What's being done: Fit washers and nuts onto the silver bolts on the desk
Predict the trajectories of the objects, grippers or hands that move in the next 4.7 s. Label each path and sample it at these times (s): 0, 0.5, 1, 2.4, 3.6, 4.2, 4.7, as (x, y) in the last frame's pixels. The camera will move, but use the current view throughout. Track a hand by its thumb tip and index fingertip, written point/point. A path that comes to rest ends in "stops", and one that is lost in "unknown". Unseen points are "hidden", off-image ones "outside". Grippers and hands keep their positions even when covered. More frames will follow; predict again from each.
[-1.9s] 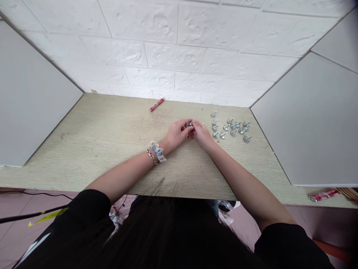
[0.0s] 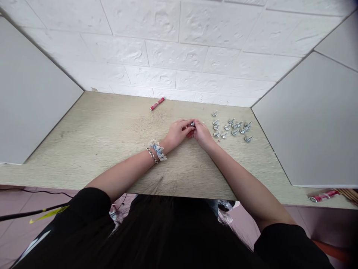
right hand: (192, 116)/(189, 125) (194, 122)/(193, 122) (190, 123)/(191, 123) (192, 125)/(195, 119) (193, 116)/(189, 126) (195, 118)/(189, 125) (194, 118)/(190, 123)

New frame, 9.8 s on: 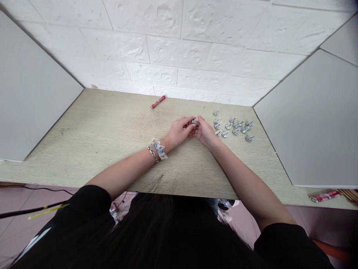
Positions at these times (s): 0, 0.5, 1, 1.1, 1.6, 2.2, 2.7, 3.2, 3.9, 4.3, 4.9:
right hand: (197, 116)/(193, 124) (196, 118)/(191, 121) (193, 120)/(192, 123) (193, 122)/(192, 121) (196, 114)/(193, 125) (198, 112)/(194, 125) (194, 120)/(194, 121) (198, 114)/(193, 126) (195, 118)/(192, 121) stops

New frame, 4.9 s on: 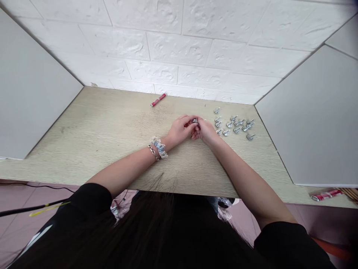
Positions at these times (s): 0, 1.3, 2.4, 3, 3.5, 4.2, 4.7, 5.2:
right hand: (196, 116)/(197, 128) (194, 118)/(193, 120) (194, 115)/(190, 121) (195, 116)/(190, 122) (194, 112)/(189, 123) (192, 113)/(190, 124) (195, 112)/(192, 123) (200, 110)/(197, 125)

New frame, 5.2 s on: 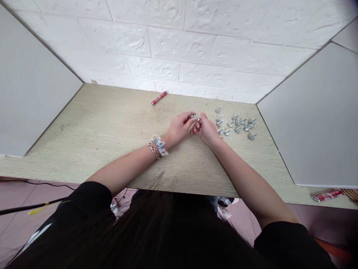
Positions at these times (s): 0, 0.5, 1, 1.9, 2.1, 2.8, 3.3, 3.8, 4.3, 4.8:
silver bolt: (196, 118) (192, 115) (189, 117) (194, 120) stops
left hand: (194, 119)/(196, 115) (193, 118)/(193, 114) (195, 117)/(192, 118) (191, 115)/(192, 119) (191, 114)/(191, 118) (190, 113)/(191, 119) (190, 113)/(191, 118) (192, 114)/(192, 120) (194, 114)/(193, 122) (191, 113)/(192, 119)
right hand: (202, 109)/(198, 124) (194, 117)/(195, 115) (193, 116)/(193, 117) (201, 108)/(199, 128) (198, 109)/(196, 128) (192, 112)/(191, 124) (188, 119)/(191, 119) (195, 112)/(195, 127) (193, 112)/(191, 125) (194, 112)/(190, 121)

